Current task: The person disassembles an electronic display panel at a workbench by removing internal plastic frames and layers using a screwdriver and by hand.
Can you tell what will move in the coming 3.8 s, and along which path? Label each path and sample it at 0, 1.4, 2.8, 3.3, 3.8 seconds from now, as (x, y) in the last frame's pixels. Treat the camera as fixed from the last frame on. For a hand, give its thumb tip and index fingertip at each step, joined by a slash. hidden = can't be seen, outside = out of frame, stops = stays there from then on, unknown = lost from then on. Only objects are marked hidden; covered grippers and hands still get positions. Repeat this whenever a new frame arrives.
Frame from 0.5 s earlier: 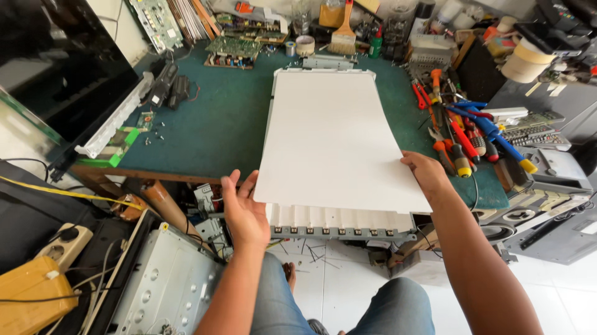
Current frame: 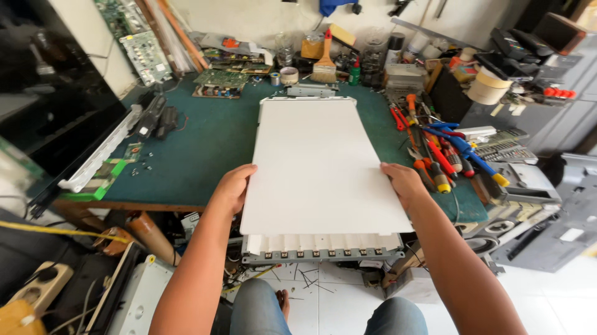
white plastic diffuser sheet: (317, 163) (282, 150) outside (225, 193) (196, 94)
left hand: (259, 169)/(259, 168) (182, 174)/(180, 169) outside unknown
right hand: (382, 171)/(382, 169) (393, 125)/(398, 122) outside/(311, 319) (231, 115)/(210, 98) (219, 56)/(218, 49)

